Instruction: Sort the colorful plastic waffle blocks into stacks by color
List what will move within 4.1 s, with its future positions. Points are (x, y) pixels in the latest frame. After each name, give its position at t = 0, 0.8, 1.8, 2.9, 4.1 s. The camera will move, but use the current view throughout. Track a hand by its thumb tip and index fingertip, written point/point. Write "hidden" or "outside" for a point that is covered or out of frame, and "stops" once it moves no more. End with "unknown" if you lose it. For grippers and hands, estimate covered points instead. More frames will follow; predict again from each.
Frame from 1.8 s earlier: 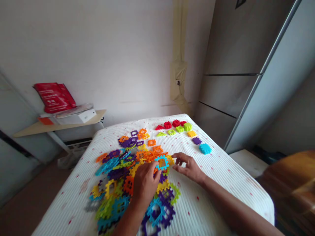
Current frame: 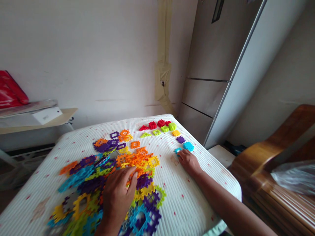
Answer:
light blue four-pane window block: hidden hidden (95, 226) (146, 165) (173, 154)
left hand: (136, 174)/(137, 169) (123, 175)/(127, 170) outside/(97, 224) (142, 168)/(138, 156) (136, 170)/(131, 158)
right hand: (180, 156)/(179, 158) (179, 156)/(177, 156) (175, 160)/(174, 163) (160, 173)/(159, 160) (173, 159)/(171, 152)

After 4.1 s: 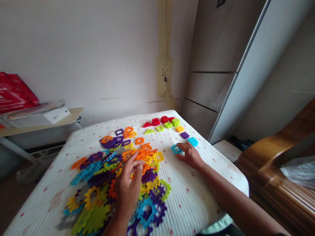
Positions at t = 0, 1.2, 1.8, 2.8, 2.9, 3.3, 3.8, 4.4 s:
light blue open square frame block: (181, 147) (181, 147) hidden (170, 151) (171, 150) (174, 149) stops
light blue four-pane window block: (177, 149) (176, 154) (172, 150) (184, 146) stops
left hand: (140, 165)/(136, 154) (139, 166)/(136, 154) (139, 166)/(134, 154) (138, 166)/(135, 155) (138, 166)/(135, 156) (138, 166)/(135, 156) (128, 165)/(127, 156) (126, 166)/(129, 163)
right hand: (177, 154)/(175, 147) (177, 159)/(175, 152) (174, 156)/(173, 147) (172, 157)/(169, 152) (171, 157)/(169, 155) (173, 153)/(175, 156) (172, 154)/(175, 158) (169, 165)/(169, 167)

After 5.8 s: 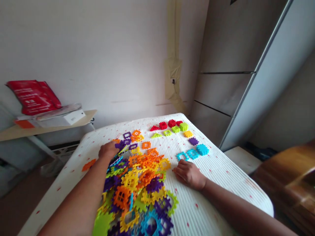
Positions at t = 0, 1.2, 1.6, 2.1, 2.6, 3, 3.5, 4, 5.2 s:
purple solid gear block: hidden (146, 170) (144, 172) (196, 137) (191, 139) (192, 142) stops
left hand: (119, 149)/(118, 146) (140, 167)/(136, 154) (139, 167)/(133, 153) (139, 166)/(134, 154) (139, 167)/(135, 155) (139, 167)/(135, 155) (134, 171)/(140, 167) (82, 173)/(88, 170) (103, 189)/(107, 183)
right hand: (175, 173)/(178, 177) (157, 176)/(157, 163) (143, 180)/(145, 163) (195, 139)/(197, 135) (194, 141)/(195, 139) (193, 142)/(194, 141) (176, 143)/(175, 141) (165, 155)/(164, 158) (165, 155)/(164, 158)

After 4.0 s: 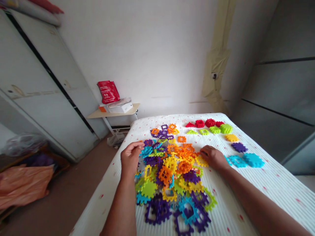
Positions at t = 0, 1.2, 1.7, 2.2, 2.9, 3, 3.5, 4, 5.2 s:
purple solid gear block: hidden (155, 160) (152, 155) (156, 152) (172, 153) (175, 153) (179, 153) (175, 160) (250, 140)
left hand: (141, 146)/(143, 145) (150, 163)/(153, 160) (149, 154)/(149, 152) (153, 154)/(152, 151) (170, 159)/(169, 155) (173, 160)/(172, 156) (176, 162)/(177, 157) (171, 158)/(169, 153) (170, 163)/(168, 156)
right hand: (201, 153)/(200, 155) (202, 153)/(200, 155) (202, 153)/(200, 155) (202, 153)/(200, 155) (199, 149)/(195, 148) (193, 151)/(190, 150) (186, 155)/(185, 151) (182, 160)/(181, 157) (248, 142)/(251, 138)

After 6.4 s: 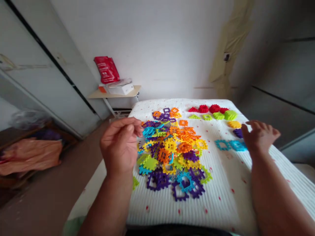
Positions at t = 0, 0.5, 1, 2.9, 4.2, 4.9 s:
lime green triangle block: (135, 183) (131, 184) (139, 154) (194, 115) (196, 115) (196, 115)
orange four-pane window block: (183, 123) (183, 123) (183, 123) (183, 123) (186, 120) (227, 135)
left hand: (134, 128)/(135, 124) (129, 191)/(133, 177) (134, 154)/(135, 151) (125, 130)/(125, 128) (138, 131)/(139, 128) (140, 131)/(141, 128)
right hand: (244, 125)/(244, 124) (246, 121)/(243, 120) (240, 122)/(237, 123) (196, 117)/(195, 115) (185, 124)/(184, 118) (229, 141)/(224, 133)

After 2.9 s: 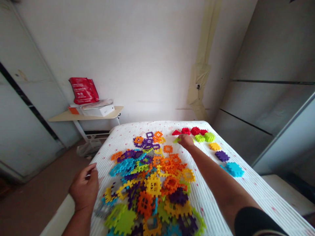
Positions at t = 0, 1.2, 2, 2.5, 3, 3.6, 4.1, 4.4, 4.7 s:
orange four-pane window block: (168, 149) (170, 146) (212, 163) (250, 190) stops
left hand: (94, 168)/(95, 165) (113, 168)/(115, 165) (115, 168)/(117, 164) unknown
right hand: (180, 142)/(179, 139) (170, 150)/(169, 144) (214, 170)/(208, 161) (253, 196)/(243, 184) (245, 188)/(250, 189) (203, 175)/(203, 177) (180, 171)/(182, 177) stops

